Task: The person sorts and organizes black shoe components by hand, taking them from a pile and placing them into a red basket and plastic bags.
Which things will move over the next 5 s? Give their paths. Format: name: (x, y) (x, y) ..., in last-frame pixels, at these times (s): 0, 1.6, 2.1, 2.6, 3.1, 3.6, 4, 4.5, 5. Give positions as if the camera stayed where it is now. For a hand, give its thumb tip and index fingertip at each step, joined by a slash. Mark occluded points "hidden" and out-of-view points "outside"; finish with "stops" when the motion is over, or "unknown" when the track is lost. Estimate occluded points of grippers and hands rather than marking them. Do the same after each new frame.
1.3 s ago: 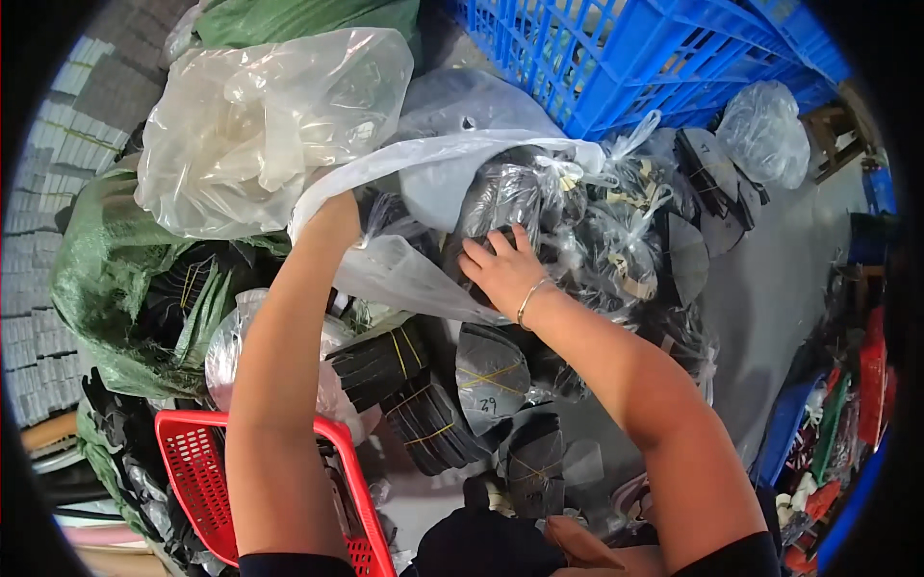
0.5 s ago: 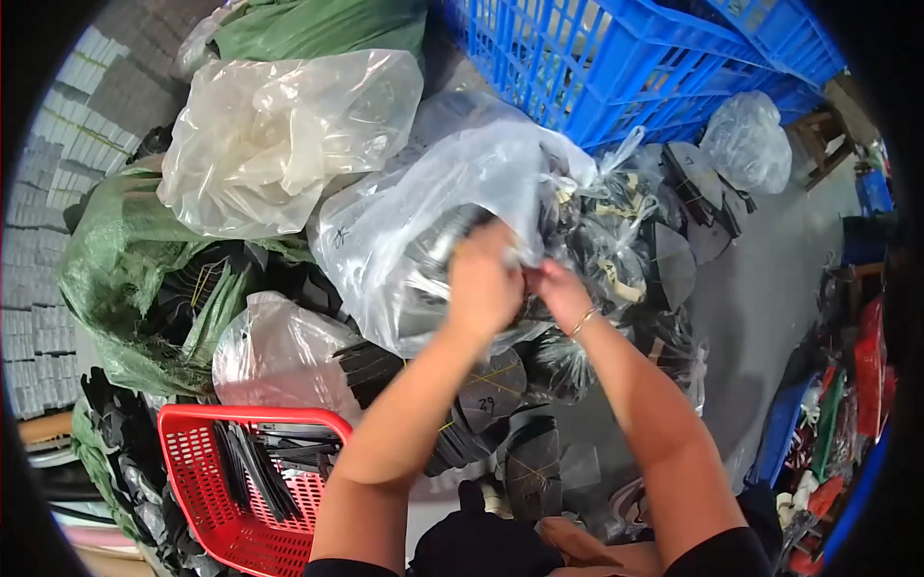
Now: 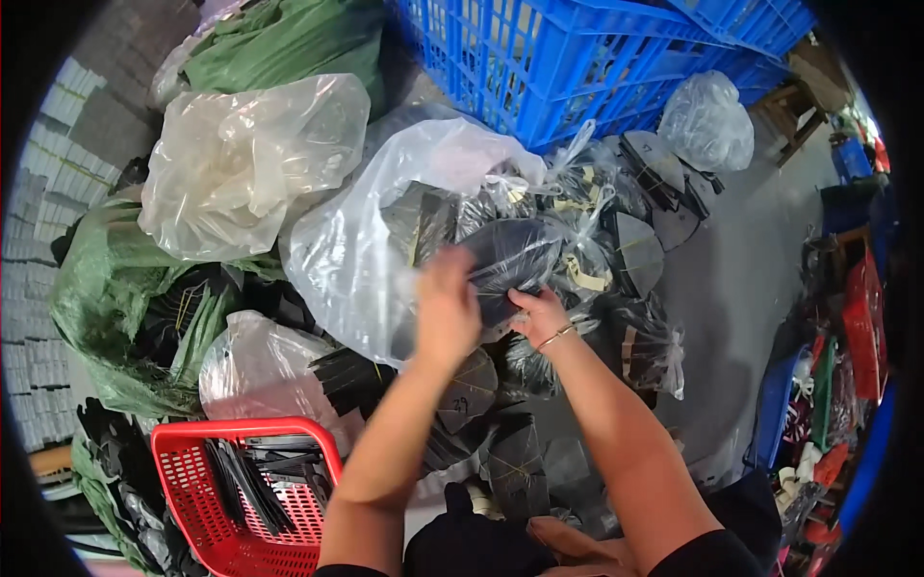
large translucent white plastic sack: (383, 224) (465, 176) (407, 215) (407, 215) (407, 215) (434, 206) (439, 212) (449, 222) (416, 221)
knotted clear bag of black shoe parts: (508, 263) (507, 273) (522, 257) (522, 257) (522, 257) (488, 270) (512, 274) (537, 278) (537, 278)
clear bag of black parts with short tape label: (422, 224) hidden (538, 321) (511, 318) (430, 248) hidden hidden hidden hidden
clear bag of black parts labelled 38: hidden hidden hidden hidden hidden (482, 234) (482, 234) (493, 243) (447, 268)
left hand: (469, 292)/(464, 253) (463, 226)/(447, 207) (503, 382)/(500, 352) (536, 361)/(480, 311) (383, 278)/(403, 256) (327, 157)/(314, 142) (298, 207)/(287, 176) (388, 197)/(347, 170) (427, 273)/(417, 239)
right hand: (512, 291)/(515, 280) (509, 295)/(510, 279) (579, 345)/(556, 330) (532, 377)/(560, 317) (466, 401)/(468, 346) (498, 278)/(520, 274) (520, 266)/(520, 263) (425, 369)/(421, 338) (487, 350)/(488, 333)

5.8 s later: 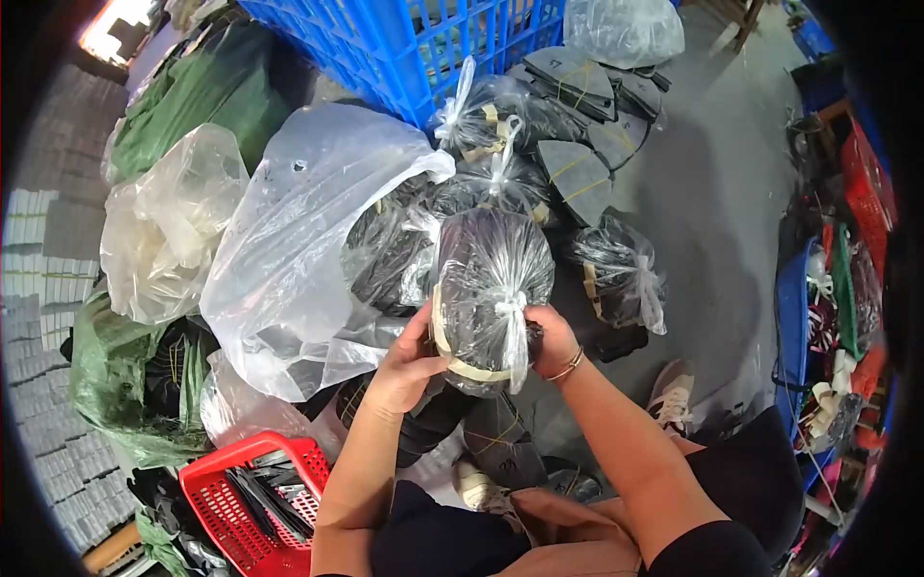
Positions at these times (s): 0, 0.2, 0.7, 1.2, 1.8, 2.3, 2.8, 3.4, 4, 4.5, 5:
large translucent white plastic sack: (303, 245) (303, 245) (303, 245) (303, 245) (295, 223) (308, 247) stops
clear bag of black parts labelled 38: (491, 296) (498, 302) (470, 284) (460, 306) hidden hidden hidden hidden hidden hidden hidden
clear bag of black strips labelled 40: hidden hidden hidden hidden (381, 268) (386, 264) (427, 273) (458, 264) (452, 273) (453, 268) (441, 297)
left hand: (447, 366)/(443, 299) (450, 365)/(444, 293) (469, 332)/(446, 285) (415, 328)/(444, 297) (289, 266)/(273, 255) (404, 304)/(367, 266) (418, 320)/(415, 286) (461, 324)/(456, 298) (457, 336)/(459, 308) (463, 329)/(458, 279) (447, 327)/(446, 277)
right hand: (525, 311)/(505, 300) (535, 304)/(511, 303) (533, 284)/(493, 282) (446, 394)/(438, 361) (447, 344)/(440, 320) (474, 318)/(471, 282) (477, 281)/(473, 295) (514, 269)/(490, 267) (492, 299)/(489, 280) (529, 258)/(522, 229) (468, 297)/(469, 252)

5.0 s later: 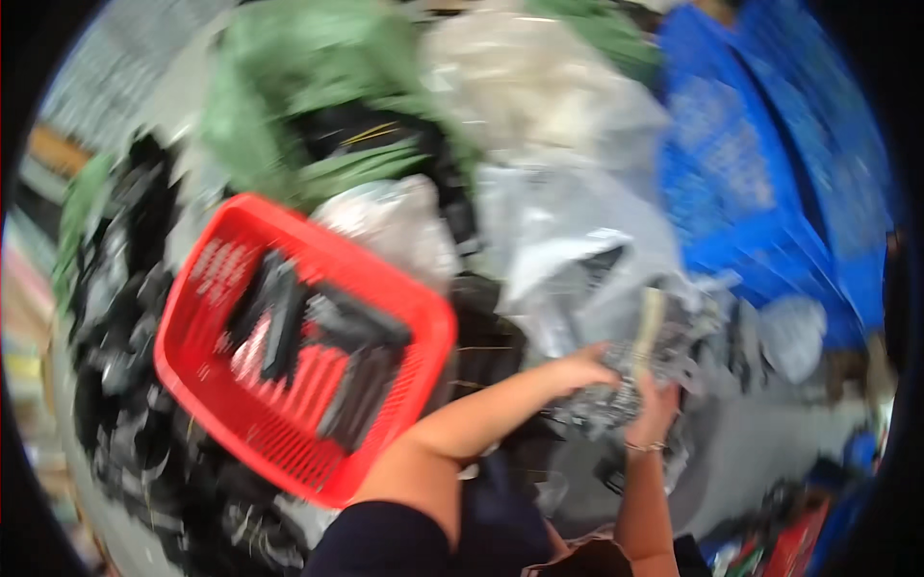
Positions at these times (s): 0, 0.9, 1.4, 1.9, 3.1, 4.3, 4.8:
clear bag of black strips labelled 40: (635, 368) (646, 371) (670, 418) (685, 489) (672, 503) (677, 500) (667, 497)
left hand: (620, 385)/(627, 356) (641, 381)/(632, 355) (670, 419)/(674, 404) (694, 458)/(685, 483) (671, 503)/(671, 497) (671, 487)/(677, 484) (622, 523)/(626, 516)
right hand: (640, 382)/(659, 362) (649, 399)/(646, 391) (689, 429)/(681, 424) (707, 503)/(711, 490) (679, 508)/(681, 501) (693, 519)/(695, 517) (664, 517)/(673, 508)

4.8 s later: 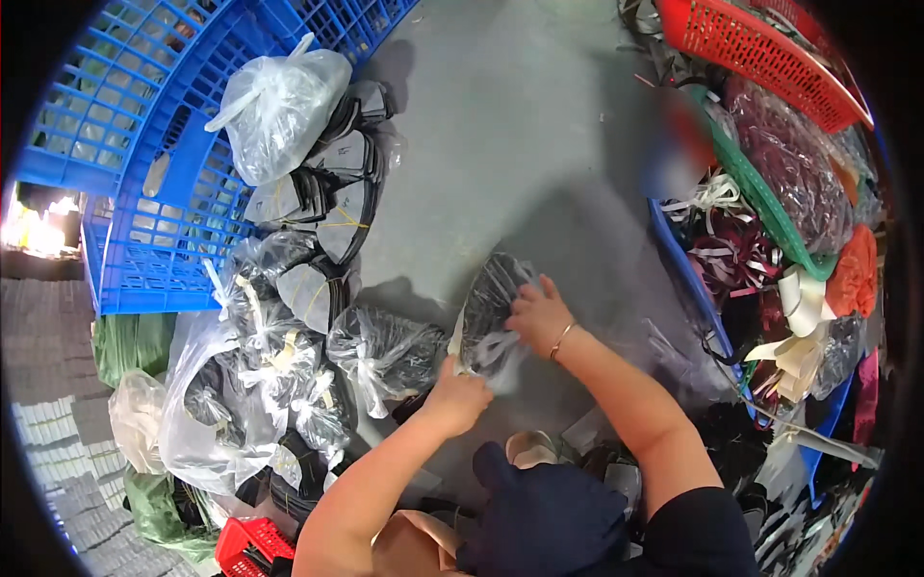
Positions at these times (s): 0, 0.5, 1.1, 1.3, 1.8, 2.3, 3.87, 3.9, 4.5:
bundle of black strips: hidden (493, 310) (505, 303) (504, 301) (403, 296) (310, 333) (313, 377) (313, 378) (342, 387)
left hand: (483, 410)/(482, 396) (460, 323)/(452, 293) (489, 320)/(475, 294) (484, 324)/(474, 297) (418, 291)/(412, 273) (321, 313)/(310, 291) (317, 376)/(298, 317) (317, 378)/(297, 318) (350, 398)/(329, 325)
right hand: (523, 327)/(507, 315) (533, 268)/(510, 250) (541, 268)/(508, 245) (542, 267)/(515, 239) (538, 265)/(521, 236) (450, 336)/(437, 319) (421, 360)/(403, 356) (421, 360)/(402, 356) (418, 368)/(413, 339)

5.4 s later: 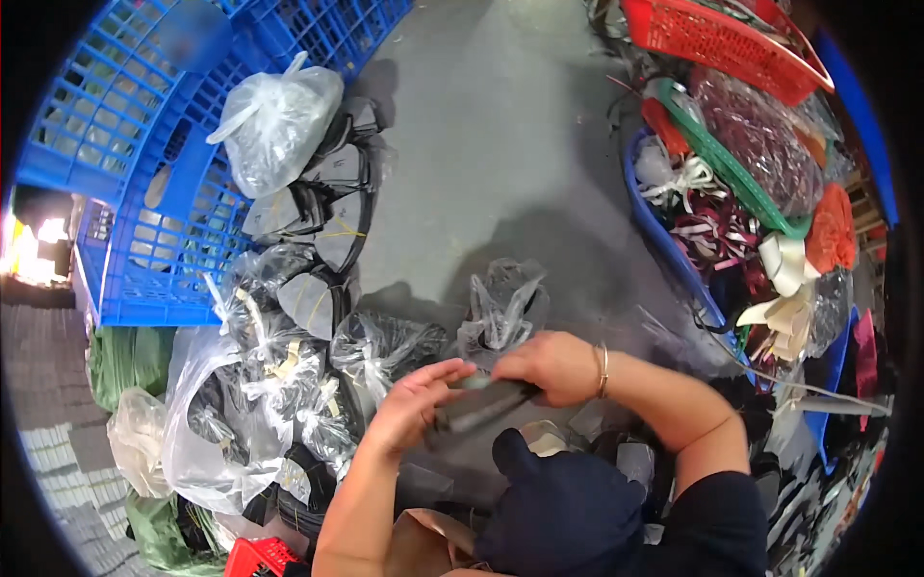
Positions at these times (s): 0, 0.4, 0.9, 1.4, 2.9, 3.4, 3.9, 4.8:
clear bag of black strips labelled 40: (502, 310) (502, 310) (442, 282) (424, 248) stops
bundle of black strips: (484, 404) (531, 354) (391, 362) (407, 354) (421, 353) (435, 355) (426, 355) (429, 362)
single black strip: hidden hidden hidden hidden (464, 344) (550, 295) (551, 303) (551, 303)
single black strip: hidden hidden hidden hidden hidden hidden (450, 335) (479, 309)
left hand: (452, 392)/(460, 362) (551, 384)/(549, 366) (425, 384)/(418, 345) (433, 358)/(430, 336) (460, 361)/(451, 349) (467, 364)/(460, 350) (457, 360)/(444, 350) (461, 370)/(453, 354)
right hand: (531, 397)/(508, 377) (557, 315)/(526, 286) (428, 267)/(428, 262) (454, 342)/(461, 340) (475, 373)/(475, 370) (556, 325)/(565, 312) (465, 376)/(469, 369) (474, 361)/(472, 359)

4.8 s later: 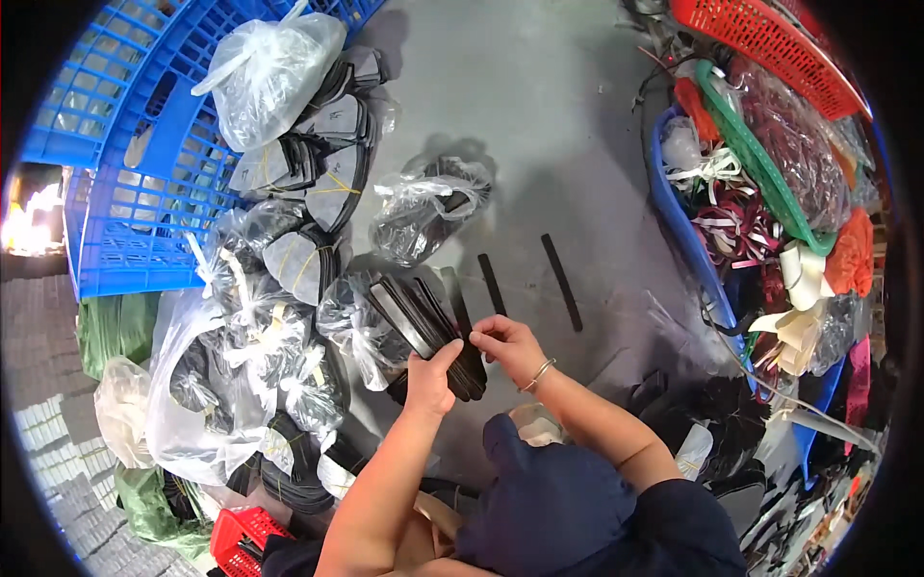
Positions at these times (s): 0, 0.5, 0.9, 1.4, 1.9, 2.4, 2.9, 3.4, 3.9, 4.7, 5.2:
bundle of black strips: (426, 335) (409, 344) (427, 341) (427, 345) (399, 354) (403, 354) (418, 351) (419, 351) (409, 353) (412, 349) (443, 344)
single black strip: (461, 317) (497, 304) (491, 291) stops
single black strip: hidden hidden hidden (468, 336) (497, 333) (494, 309) (490, 293) stops
single black strip: hidden hidden hidden (456, 309) (415, 315) (423, 317) (452, 328) (478, 321) (498, 304) stops
single black strip: hidden hidden hidden hidden hidden hidden hidden hidden hidden (484, 316) (566, 280)
left hand: (460, 345)/(452, 327) (438, 352)/(434, 338) (458, 353)/(455, 345) (457, 352)/(448, 336) (423, 352)/(411, 337) (429, 354)/(418, 340) (452, 352)/(447, 337) (448, 354)/(444, 340) (442, 358)/(436, 343) (440, 352)/(435, 341) (471, 354)/(467, 341)
right hand: (474, 337)/(472, 334) (498, 310)/(501, 308) (492, 316)/(498, 311) (470, 340)/(474, 343) (483, 324)/(486, 323) (491, 310)/(486, 303) (463, 326)/(455, 323) (470, 314)/(471, 320) (486, 289)/(492, 280) (484, 307)/(488, 307) (508, 298)/(515, 294)

